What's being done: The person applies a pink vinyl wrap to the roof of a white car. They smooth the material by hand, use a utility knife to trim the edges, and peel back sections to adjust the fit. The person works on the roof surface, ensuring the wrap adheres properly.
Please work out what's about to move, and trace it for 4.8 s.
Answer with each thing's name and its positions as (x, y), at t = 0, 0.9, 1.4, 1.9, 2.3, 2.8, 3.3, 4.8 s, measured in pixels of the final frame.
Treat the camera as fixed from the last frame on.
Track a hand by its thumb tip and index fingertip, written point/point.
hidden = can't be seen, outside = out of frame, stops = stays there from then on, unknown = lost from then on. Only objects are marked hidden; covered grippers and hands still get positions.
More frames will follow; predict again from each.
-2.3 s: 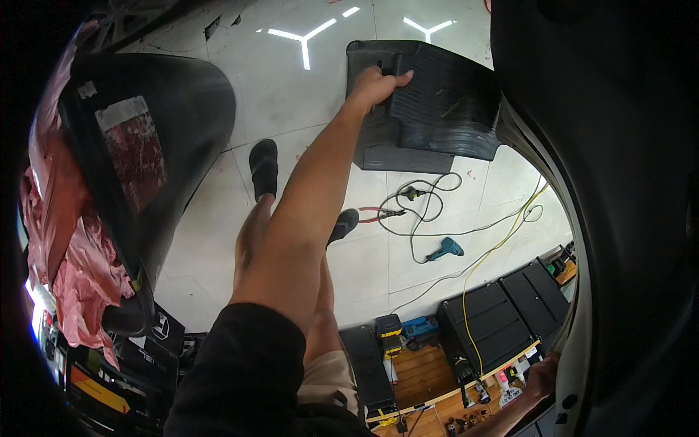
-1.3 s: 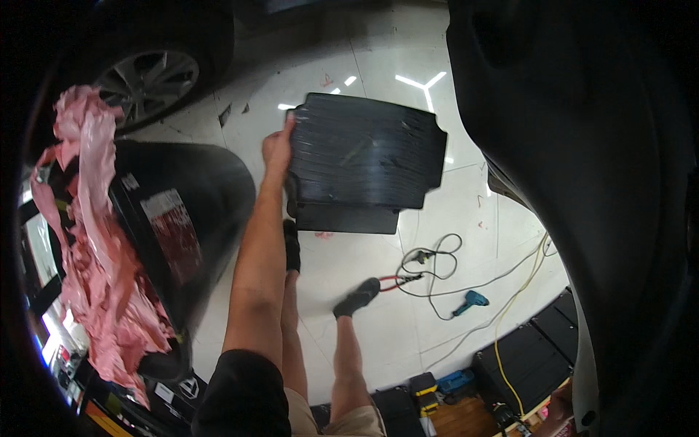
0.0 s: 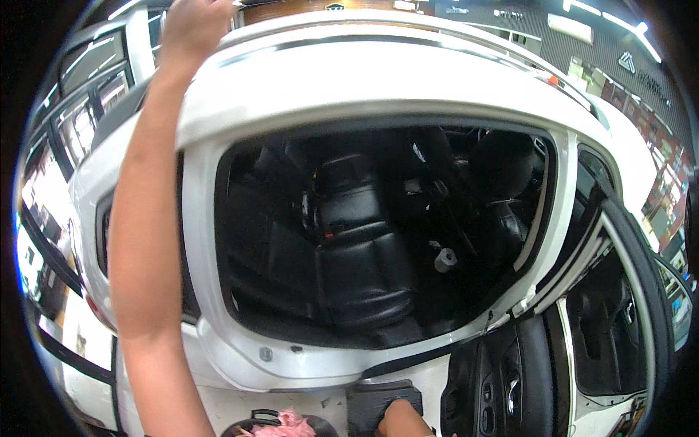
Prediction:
left hand: outside (214, 60)/(211, 75) (215, 70)/(211, 79) (223, 55)/(221, 70) (228, 54)/(227, 68) (236, 49)/(236, 60) (227, 55)/(225, 69) (236, 64)/(226, 80)
right hand: (446, 434)/outside (445, 340)/(446, 349) (447, 383)/(450, 392) (389, 322)/(394, 318) (409, 331)/(415, 335) (448, 349)/(448, 355) (419, 339)/(421, 342) (280, 28)/(271, 33)

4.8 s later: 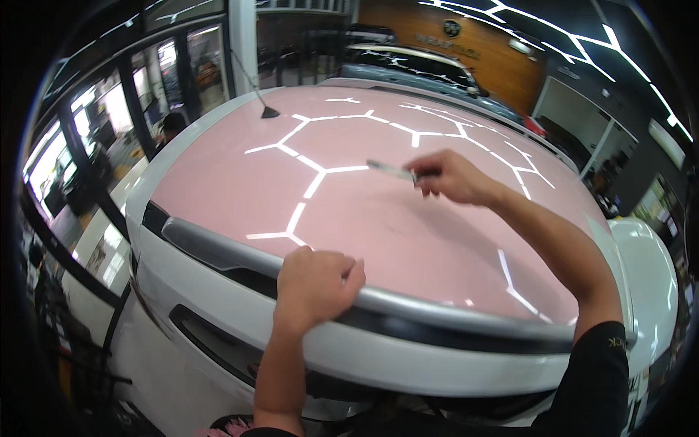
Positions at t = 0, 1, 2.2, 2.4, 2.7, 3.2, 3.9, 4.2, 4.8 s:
slim metal utility knife: (398, 172) (295, 119) (466, 149) (496, 162) (539, 182) (577, 205) (584, 210) (591, 205) (573, 232)
left hand: (356, 266)/(340, 279) (356, 291)/(342, 299) (321, 276)/(304, 288) (307, 272)/(292, 288) (279, 264)/(265, 281) (280, 260)/(274, 271) (282, 259)/(277, 275) (280, 260)/(276, 273) (295, 259)/(286, 272)
right hand: (415, 183)/(401, 176) (312, 120)/(309, 118) (482, 155)/(477, 153) (510, 168)/(505, 166) (552, 189)/(546, 185) (588, 210)/(584, 206) (599, 216)/(592, 211) (601, 212)/(598, 208) (579, 247)/(575, 234)

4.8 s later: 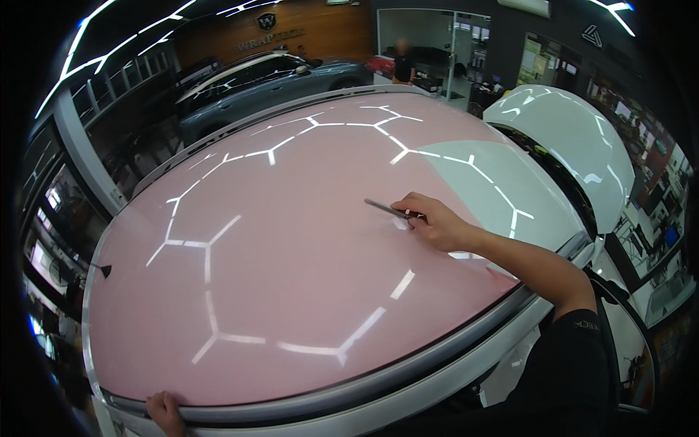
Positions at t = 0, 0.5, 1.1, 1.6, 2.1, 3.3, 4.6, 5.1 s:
slim metal utility knife: (390, 210) (262, 376) outside hidden hidden hidden hidden hidden
left hand: (166, 393)/(171, 401) (172, 391)/(176, 399) (171, 383)/(179, 382) (173, 382)/(179, 379) (174, 380)/(181, 378) (174, 381)/(178, 378) stops
right hand: (409, 221)/(396, 208) (286, 367)/(265, 357) outside outside outside outside outside (409, 265)/(415, 270)

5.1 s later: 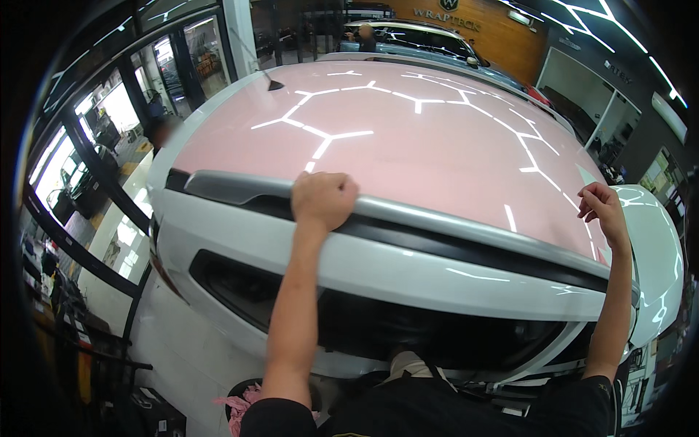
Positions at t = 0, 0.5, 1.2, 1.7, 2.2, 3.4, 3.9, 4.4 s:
left hand: (347, 181)/(342, 189) (310, 170)/(299, 184) (312, 169)/(303, 181) (312, 168)/(304, 181) (311, 168)/(302, 181) (311, 169)/(303, 182) stops
right hand: (586, 189)/(583, 198) (593, 154)/(597, 161) (585, 139)/(589, 142) (592, 145)/(598, 153) (591, 149)/(597, 162) (635, 193)/(631, 196) unknown

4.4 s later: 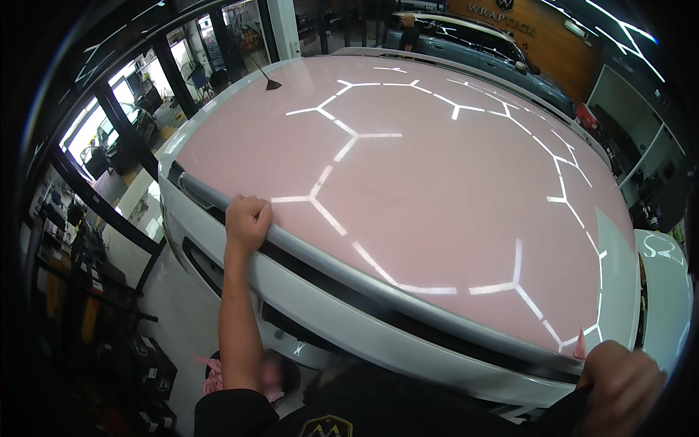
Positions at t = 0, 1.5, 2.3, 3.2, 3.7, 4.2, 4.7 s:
right hand: (583, 400)/(588, 409) (482, 319)/(484, 321) stops

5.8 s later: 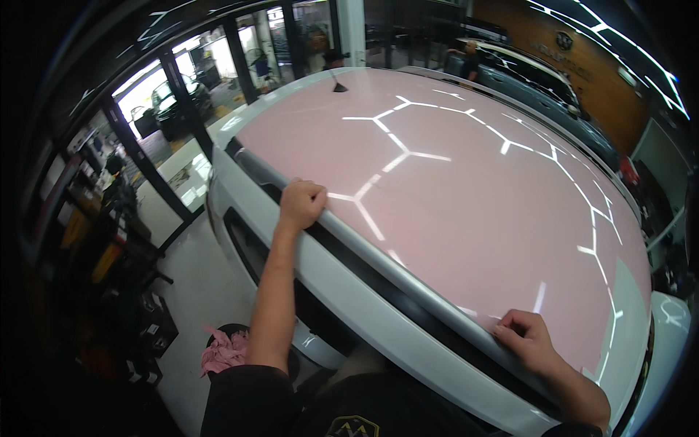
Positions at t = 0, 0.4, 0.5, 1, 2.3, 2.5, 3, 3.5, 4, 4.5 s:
left hand: (327, 194)/(323, 200) (303, 190)/(297, 198) (307, 187)/(300, 196) (303, 189)/(295, 198) (296, 186)/(287, 198) (290, 187)/(283, 201) (295, 187)/(286, 200) (293, 187)/(285, 200) (296, 188)/(288, 201) (290, 189)/(284, 201)
right hand: (498, 332)/(499, 336) (565, 268)/(560, 268) (608, 255)/(604, 257) (614, 256)/(615, 261) (623, 253)/(623, 257) (615, 252)/(615, 259) (613, 254)/(615, 258) (613, 253)/(616, 258) (631, 252)/(627, 258) (614, 255)/(615, 256)

